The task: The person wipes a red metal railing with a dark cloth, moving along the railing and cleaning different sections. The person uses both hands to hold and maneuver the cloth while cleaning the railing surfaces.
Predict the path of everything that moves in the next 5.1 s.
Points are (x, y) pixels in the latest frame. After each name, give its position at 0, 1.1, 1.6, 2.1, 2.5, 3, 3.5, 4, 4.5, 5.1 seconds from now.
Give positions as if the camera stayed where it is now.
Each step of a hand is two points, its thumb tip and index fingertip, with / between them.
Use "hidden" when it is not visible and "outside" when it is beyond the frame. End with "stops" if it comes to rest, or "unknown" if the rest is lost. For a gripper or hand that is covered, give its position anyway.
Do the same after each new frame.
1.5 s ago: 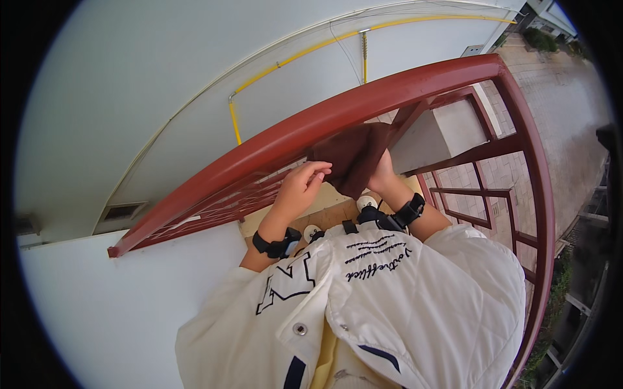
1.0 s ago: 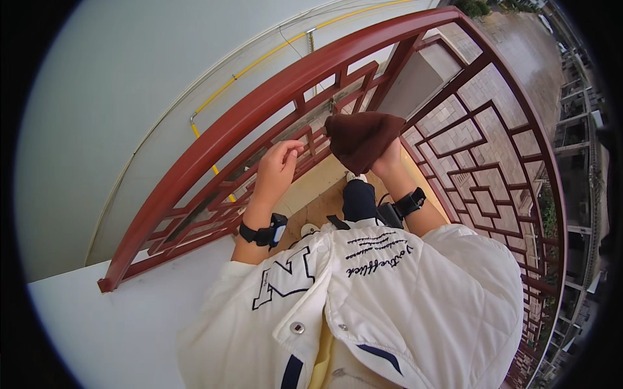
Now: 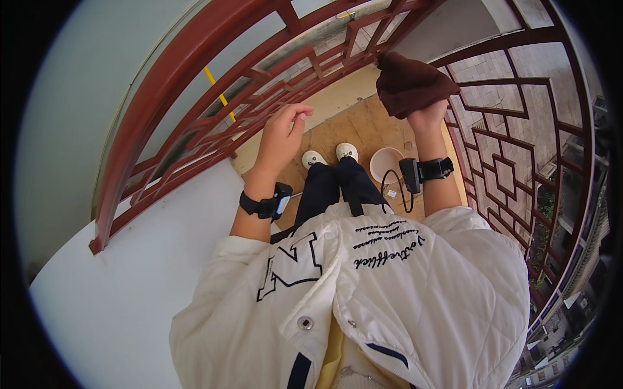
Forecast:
dark brown cloth: (413, 85) (349, 27) (347, 29) (361, 21) (414, 36) (386, 2) (391, 4) (391, 18) (287, 58) (285, 64)
left hand: (303, 115)/(308, 110) (320, 64)/(312, 43) (336, 47)/(345, 35) (334, 48)/(346, 39) (370, 48)/(381, 45) (376, 41)/(386, 38) (357, 45)/(368, 41) (318, 76)/(327, 71) (273, 99)/(281, 94) (258, 119)/(265, 114)
right hand: (433, 73)/(406, 62) (351, 22)/(357, 10) (349, 23)/(354, 13) (368, 18)/(379, 11) (427, 39)/(431, 34) (377, 6)/outside (384, 10)/outside (417, 18)/(403, 4) (298, 50)/(283, 48) (302, 46)/(289, 34)

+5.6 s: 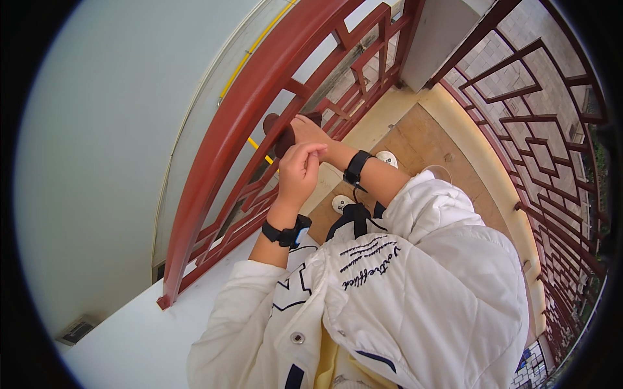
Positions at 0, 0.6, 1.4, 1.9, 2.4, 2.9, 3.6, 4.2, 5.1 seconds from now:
dark brown cloth: (283, 130) (292, 139) (329, 109) (331, 108) (342, 116) (301, 134) (301, 137) (298, 144) (306, 145)
left hand: (312, 150)/(320, 146) (298, 161)/(305, 157) (307, 154)/(313, 150) (326, 141)/(332, 136) (320, 146)/(325, 142) (273, 199)/(278, 194) (302, 161)/(285, 142) (299, 154)/(284, 141) (283, 187)/(275, 174)
right hand: (291, 151)/(281, 133) (288, 157)/(279, 133) (329, 112)/(318, 105) (331, 114)/(318, 104) (347, 126)/(339, 104) (296, 132)/(295, 115) (292, 130)/(295, 114) (286, 142)/(283, 125) (302, 142)/(297, 129)

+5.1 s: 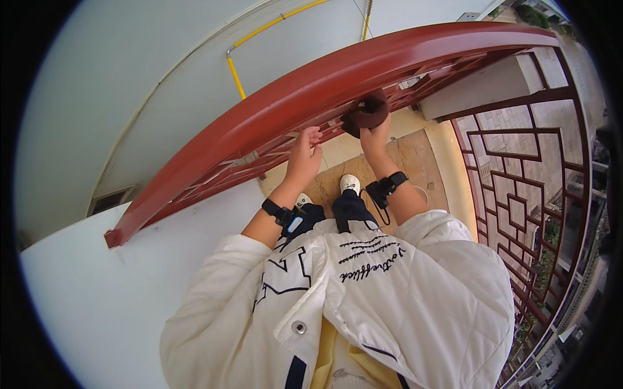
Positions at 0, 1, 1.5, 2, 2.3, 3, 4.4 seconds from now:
dark brown cloth: (365, 114) (310, 133) (304, 134) (287, 133) (294, 136) (301, 131) (295, 139)
left hand: (317, 144)/(316, 127) (280, 174)/(286, 169) (278, 175)/(287, 167) (266, 164)/(276, 160) (261, 167)/(270, 161) (261, 162)/(269, 156) (271, 168)/(277, 162)
right hand: (363, 109)/(365, 96) (318, 134)/(315, 111) (296, 143)/(311, 113) (286, 134)/(299, 113) (290, 129)/(304, 112) (295, 123)/(314, 109) (289, 130)/(297, 114)

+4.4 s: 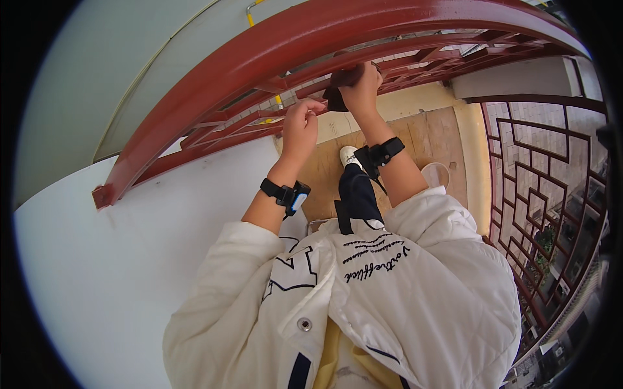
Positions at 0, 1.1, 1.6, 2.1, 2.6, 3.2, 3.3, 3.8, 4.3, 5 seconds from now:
dark brown cloth: (343, 85) (320, 89) (334, 85) (278, 110) (256, 121) (255, 123) (265, 119) (235, 132) (216, 130) (227, 135)
left hand: (310, 114)/(318, 108) (286, 115)/(289, 107) (291, 123)/(291, 110) (233, 147)/(227, 137) (230, 152)/(228, 142) (227, 156)/(226, 147) (227, 154)/(225, 146) (226, 158)/(218, 148) (213, 169)/(205, 159) (221, 161)/(218, 151)
right hand: (336, 74)/(349, 57) (315, 104)/(310, 78) (335, 88)/(328, 67) (270, 119)/(258, 99) (253, 141)/(230, 123) (252, 130)/(230, 116) (266, 121)/(240, 109) (236, 140)/(236, 112) (212, 129)/(220, 120) (223, 133)/(226, 120)

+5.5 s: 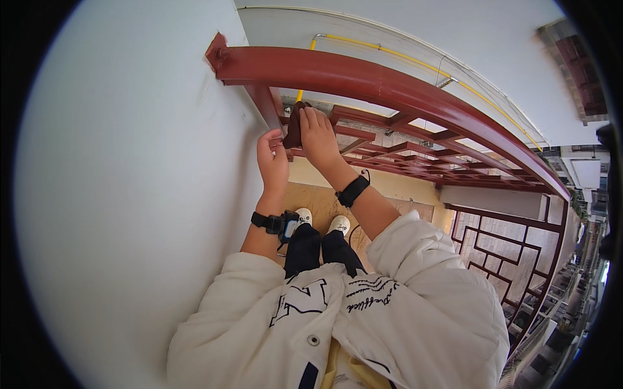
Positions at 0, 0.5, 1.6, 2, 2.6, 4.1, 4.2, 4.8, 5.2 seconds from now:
dark brown cloth: (300, 125) (301, 130) (349, 157) (384, 159) (363, 149) (363, 153) (365, 154) (398, 145) (401, 144)
left hand: (278, 145)/(278, 132) (282, 155)/(282, 142) (295, 154)/(301, 147) (332, 153)/(336, 143) (352, 157)/(355, 150) (347, 149)/(341, 132) (346, 148)/(338, 130) (357, 165)/(350, 157) (378, 167)/(377, 154)
right hand: (305, 133)/(306, 111) (299, 128)/(300, 113) (351, 164)/(351, 140) (381, 157)/(396, 144) (351, 151)/(360, 136) (351, 151)/(357, 138) (354, 151)/(359, 140) (389, 148)/(390, 138) (398, 148)/(393, 138)

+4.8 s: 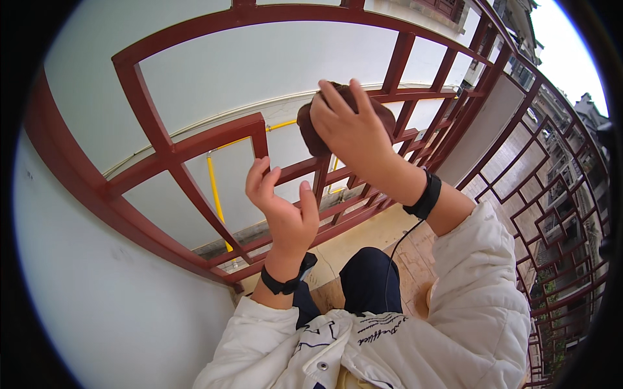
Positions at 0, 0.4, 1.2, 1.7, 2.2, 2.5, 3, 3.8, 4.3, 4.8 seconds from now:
dark brown cloth: (341, 119) (343, 117) (329, 154) (331, 122) (465, 135) (442, 107) (438, 118) (445, 127) (459, 122) (459, 118)
left hand: (301, 183)/(274, 166) (337, 169)/(318, 144) (345, 178)/(328, 159) (369, 195)/(362, 180) (428, 164)/(433, 143) (432, 116)/(420, 101) (438, 103)/(424, 93) (439, 129)/(422, 108) (445, 133)/(439, 110) (456, 143)/(458, 125)
right hand: (333, 135)/(322, 115) (345, 129)/(327, 114) (330, 167)/(319, 153) (337, 123)/(325, 105) (463, 127)/(479, 124) (436, 105)/(441, 86) (433, 113)/(433, 101) (447, 129)/(446, 118) (453, 121)/(450, 114) (454, 120)/(451, 112)

